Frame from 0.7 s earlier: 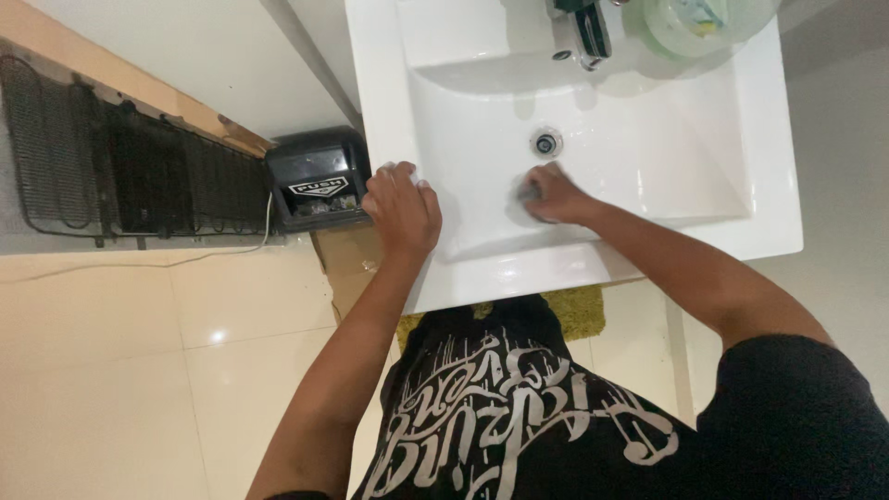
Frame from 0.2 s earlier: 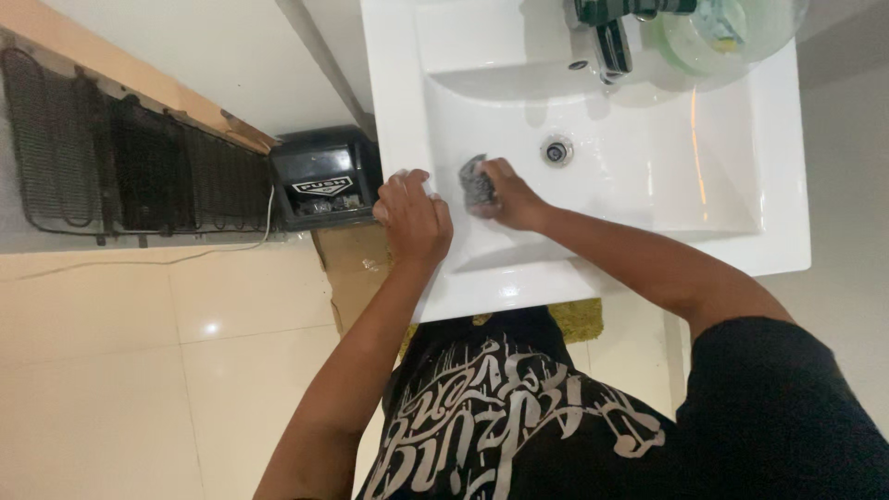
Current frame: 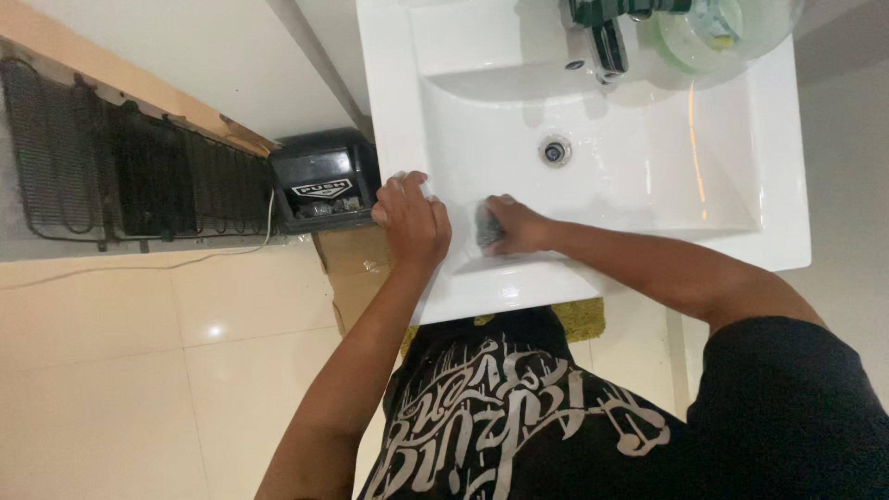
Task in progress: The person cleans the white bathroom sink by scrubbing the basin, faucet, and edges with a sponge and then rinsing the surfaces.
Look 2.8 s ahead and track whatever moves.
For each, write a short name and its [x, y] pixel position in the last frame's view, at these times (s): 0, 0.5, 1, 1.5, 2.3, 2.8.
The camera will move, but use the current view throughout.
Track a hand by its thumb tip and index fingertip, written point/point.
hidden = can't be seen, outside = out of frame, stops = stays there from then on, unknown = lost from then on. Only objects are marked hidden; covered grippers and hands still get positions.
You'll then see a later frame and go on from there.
grey scrubbing sponge: [489, 226] [460, 147] [492, 162] [579, 242] [530, 282] [577, 268]
left hand: [433, 204]/[423, 177] [431, 205]/[421, 180] [430, 204]/[419, 180] [422, 210]/[412, 190] [410, 215]/[402, 195] [416, 214]/[409, 197]
right hand: [483, 243]/[483, 199] [451, 165]/[462, 135] [506, 191]/[489, 164] [562, 249]/[559, 231] [525, 290]/[529, 275] [569, 266]/[575, 256]

